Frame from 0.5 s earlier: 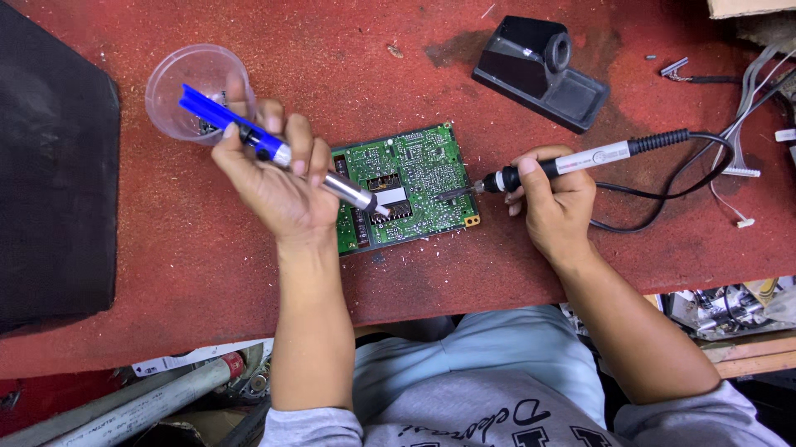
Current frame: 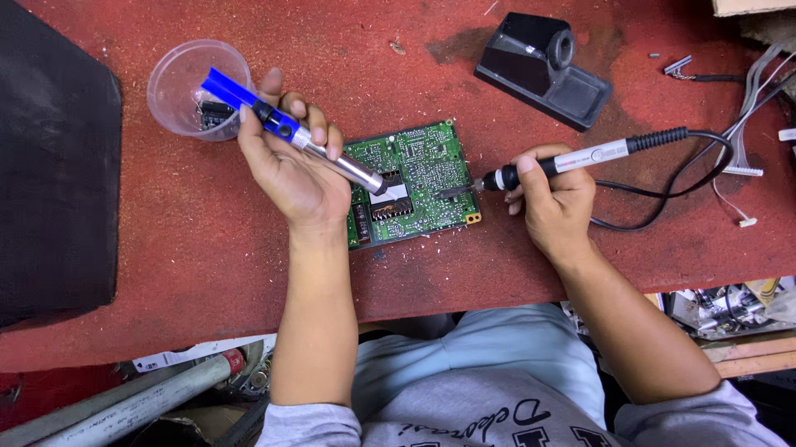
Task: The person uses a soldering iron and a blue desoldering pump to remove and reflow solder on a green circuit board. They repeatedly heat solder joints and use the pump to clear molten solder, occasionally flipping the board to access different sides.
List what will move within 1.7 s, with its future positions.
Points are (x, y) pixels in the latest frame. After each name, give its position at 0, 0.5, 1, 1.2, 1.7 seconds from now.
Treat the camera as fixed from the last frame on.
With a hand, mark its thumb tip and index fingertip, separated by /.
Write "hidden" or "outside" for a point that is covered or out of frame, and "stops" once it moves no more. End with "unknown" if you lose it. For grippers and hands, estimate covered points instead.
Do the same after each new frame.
blue and silver desoldering pump: (300, 138) (302, 137) (318, 137) (321, 135) (329, 123)
left hand: (248, 113)/(276, 77) (249, 111)/(283, 76) (266, 110)/(302, 77) (271, 109)/(306, 76) (309, 99)/(306, 67)

